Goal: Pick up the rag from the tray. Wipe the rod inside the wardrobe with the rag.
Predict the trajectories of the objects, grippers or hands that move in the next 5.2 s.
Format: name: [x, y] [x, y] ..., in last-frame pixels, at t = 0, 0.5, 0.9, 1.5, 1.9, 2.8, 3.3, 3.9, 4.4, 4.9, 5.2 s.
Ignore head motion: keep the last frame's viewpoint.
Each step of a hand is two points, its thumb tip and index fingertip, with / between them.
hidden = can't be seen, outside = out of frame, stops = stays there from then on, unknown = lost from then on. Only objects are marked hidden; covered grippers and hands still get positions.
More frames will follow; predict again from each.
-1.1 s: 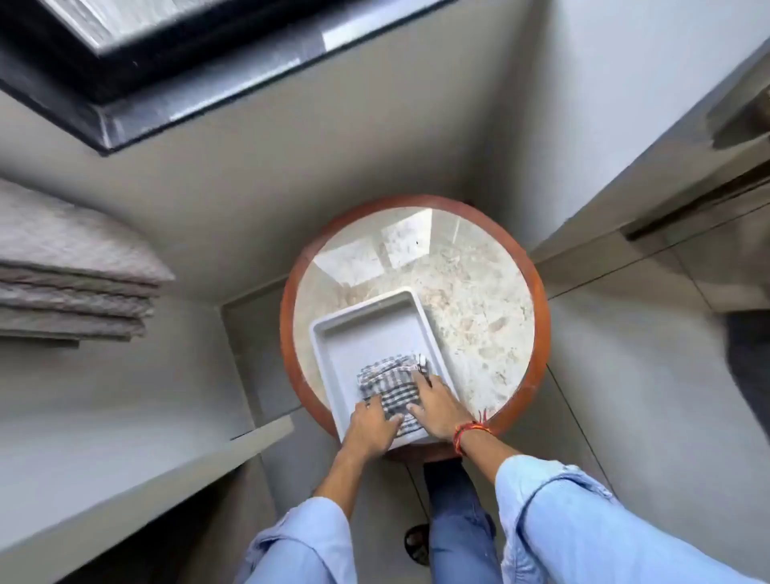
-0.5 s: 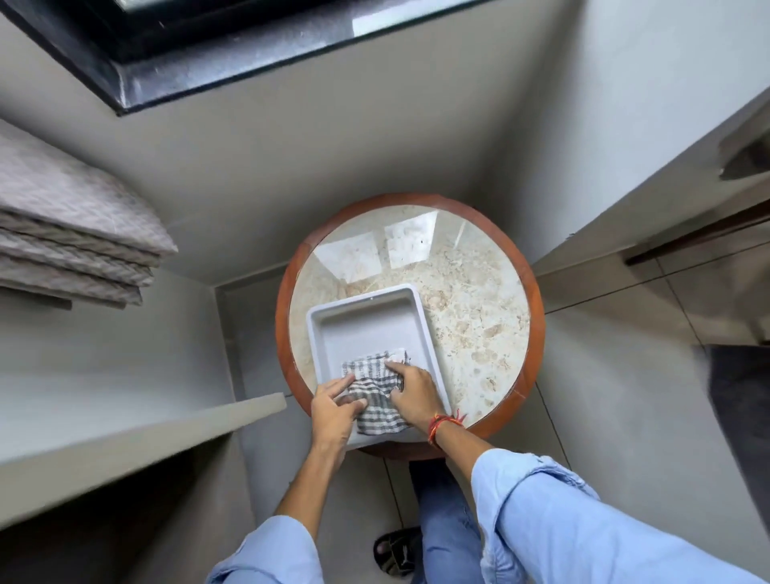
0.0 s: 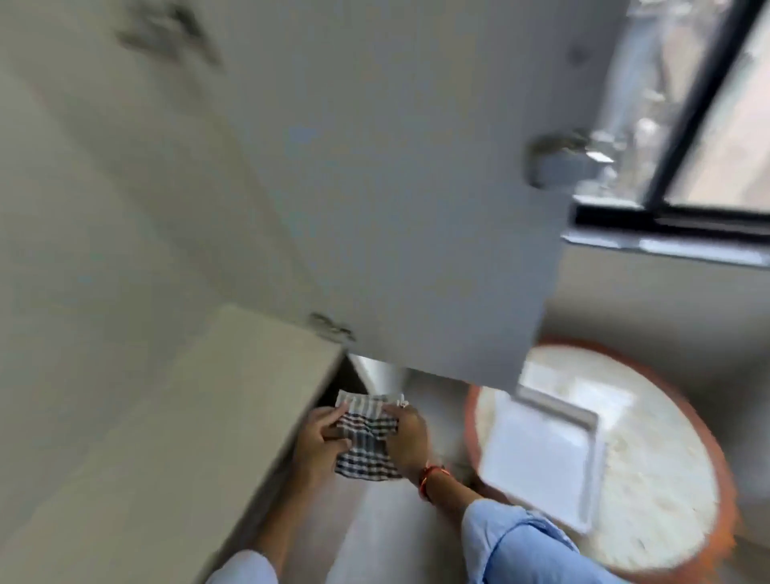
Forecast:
checkered rag: [368, 436] outside hidden hidden hidden hidden hidden hidden hidden hidden outside
left hand: [343, 455]/[342, 415] outside unknown
right hand: [397, 444]/[382, 416] outside unknown

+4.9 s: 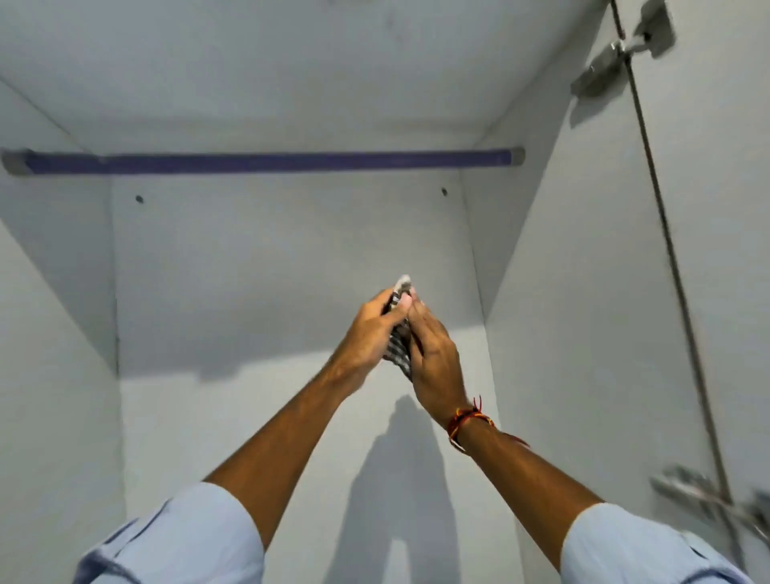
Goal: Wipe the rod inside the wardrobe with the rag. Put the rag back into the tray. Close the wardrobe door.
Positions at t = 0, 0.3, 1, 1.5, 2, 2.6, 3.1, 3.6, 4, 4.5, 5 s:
checkered rag: [401, 330] outside hidden hidden hidden hidden hidden hidden hidden hidden hidden
wooden wardrobe door with lock: [716, 229] [716, 229] [716, 229] [716, 229] [716, 229] outside outside [568, 437] [522, 441] [554, 429] [526, 412]
plain wooden wardrobe door: outside outside outside outside outside outside outside outside hidden outside [127, 495]
left hand: [412, 303]/[414, 292] outside unknown
right hand: [413, 332]/[408, 295] outside unknown

